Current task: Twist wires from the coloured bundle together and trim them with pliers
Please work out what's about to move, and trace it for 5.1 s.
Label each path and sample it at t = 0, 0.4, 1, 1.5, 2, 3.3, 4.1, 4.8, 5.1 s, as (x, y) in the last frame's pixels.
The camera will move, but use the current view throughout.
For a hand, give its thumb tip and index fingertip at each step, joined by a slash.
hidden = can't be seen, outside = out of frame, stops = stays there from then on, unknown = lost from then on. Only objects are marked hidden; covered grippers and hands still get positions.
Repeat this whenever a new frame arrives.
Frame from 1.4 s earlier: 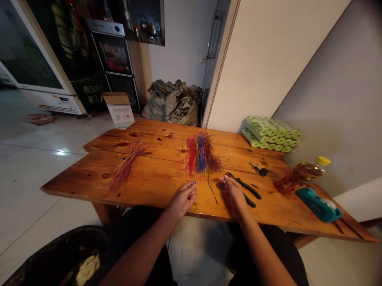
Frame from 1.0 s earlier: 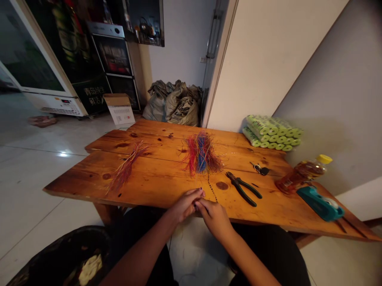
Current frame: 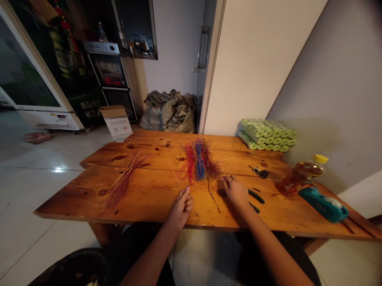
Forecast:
thin bunch of yellow, red and blue wire strands: (181, 190) (198, 199) (175, 189) (168, 189) (171, 190) (187, 193) (202, 208) (221, 198) (208, 216)
left hand: (191, 187)/(185, 195) (202, 195)/(201, 206) (179, 185)/(178, 196) (177, 183)/(175, 200) (177, 182)/(178, 197) (188, 187)/(187, 199) (212, 212)/(202, 225) (223, 229)/(217, 242) (204, 225)/(211, 214)
right hand: (223, 180)/(223, 182) (208, 212)/(207, 215) (208, 200)/(207, 206) (207, 182)/(208, 184) (207, 180)/(209, 182) (203, 212)/(203, 217) (202, 206)/(198, 210) (221, 194)/(220, 207) (210, 216)/(215, 231)

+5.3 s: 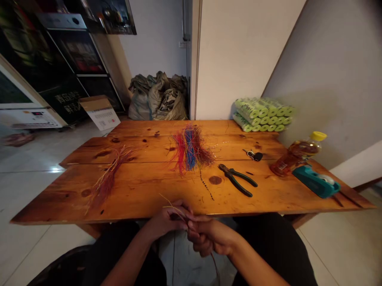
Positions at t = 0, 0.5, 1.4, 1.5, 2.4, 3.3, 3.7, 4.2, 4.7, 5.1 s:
thin bunch of yellow, red and blue wire strands: (189, 222) (189, 208) (185, 202) (186, 201) (188, 202) (188, 195) (187, 194) (183, 193) (186, 197) (187, 197)
left hand: (188, 230)/(193, 220) (186, 203)/(188, 209) (181, 197)/(182, 199) (182, 197)/(182, 199) (184, 196)/(185, 198) (187, 196)/(189, 198) (183, 192)/(184, 194) (178, 190)/(180, 193) (183, 193)/(185, 193) (184, 194)/(185, 194)
right hand: (189, 223)/(196, 234) (189, 208)/(188, 215) (203, 191)/(204, 192) (203, 190)/(204, 190) (200, 191)/(202, 191) (192, 198)/(194, 198) (187, 193)/(187, 197) (188, 188)/(189, 189) (188, 203)/(191, 201) (187, 202)/(191, 196)

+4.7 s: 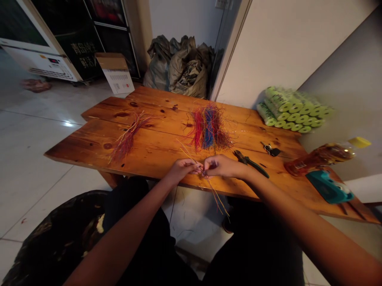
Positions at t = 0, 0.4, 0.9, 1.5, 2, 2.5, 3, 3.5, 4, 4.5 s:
thin bunch of yellow, red and blue wire strands: (202, 170) (203, 170) (204, 169) (205, 171) (207, 175) (207, 173) (206, 173) (204, 173) (205, 174) (206, 178)
left hand: (200, 166)/(201, 167) (201, 166)/(201, 167) (203, 169)/(203, 167) (204, 171)/(203, 169) (204, 176)/(204, 171) (205, 172)/(201, 168) (206, 175)/(206, 173) (202, 172)/(202, 172) (202, 172)/(203, 174) (204, 176)/(204, 177)
right hand: (205, 175)/(207, 174) (203, 174)/(207, 170) (203, 175)/(207, 172) (203, 173)/(209, 170) (207, 177)/(209, 175) (208, 174)/(213, 176) (209, 179)/(205, 179) (207, 177)/(206, 180) (207, 177)/(209, 180) (207, 178)/(211, 182)

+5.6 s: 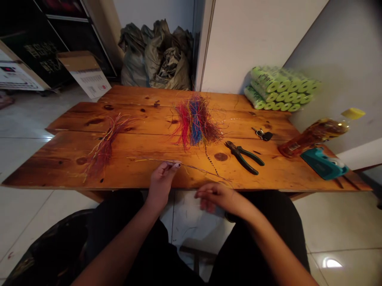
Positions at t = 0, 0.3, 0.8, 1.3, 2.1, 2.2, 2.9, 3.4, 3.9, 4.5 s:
thin bunch of yellow, red and blue wire strands: (182, 165) (183, 166) (192, 170) (196, 178) (193, 174) (193, 173) (192, 173) (192, 173) (192, 171) (194, 174)
left hand: (178, 164)/(178, 165) (181, 165)/(181, 165) (190, 170)/(190, 171) (192, 175)/(193, 177) (188, 174)/(190, 174) (188, 174)/(190, 174) (187, 173)/(189, 173) (188, 172)/(189, 173) (188, 170)/(189, 171) (190, 170)/(190, 171)
right hand: (202, 189)/(199, 193) (230, 167)/(225, 160) (196, 177)/(194, 171) (198, 177)/(198, 181) (199, 179)/(194, 175) (198, 179)/(192, 178) (196, 179)/(191, 177) (197, 176)/(196, 178) (199, 177)/(198, 175) (197, 178)/(197, 182)

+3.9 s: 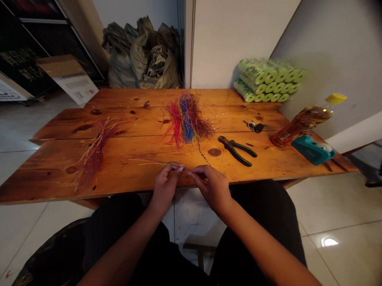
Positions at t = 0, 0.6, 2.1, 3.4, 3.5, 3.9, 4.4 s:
left hand: (181, 168)/(182, 169) (183, 168)/(183, 169) (176, 161)/(183, 162) unknown
right hand: (192, 174)/(191, 172) (190, 175)/(190, 180) (195, 173)/(191, 177) (188, 199)/(186, 194) (188, 199)/(186, 194) (189, 198)/(186, 194) (191, 191)/(190, 192)

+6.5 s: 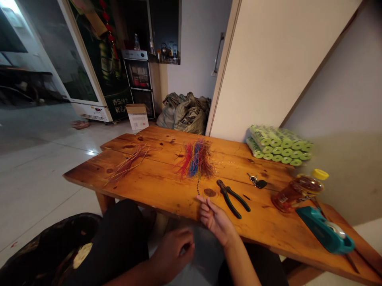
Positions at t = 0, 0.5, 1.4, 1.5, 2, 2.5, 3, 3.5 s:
few fine red wire strands: (190, 181) (187, 191) (191, 215) (190, 219) (190, 214) (222, 195) (216, 195) (213, 195)
left hand: (194, 242)/(189, 252) (188, 191)/(188, 199) (191, 213)/(193, 222) (190, 218)/(193, 228) (187, 219)/(190, 225) (178, 184)/(179, 187) (181, 178)/(180, 182) (181, 176)/(181, 182)
right hand: (206, 198)/(198, 196) (213, 203)/(206, 207) (202, 198)/(193, 197) (199, 201)/(189, 199) (198, 202)/(193, 209) (226, 192)/(222, 191) (218, 193)/(212, 193) (215, 194)/(208, 194)

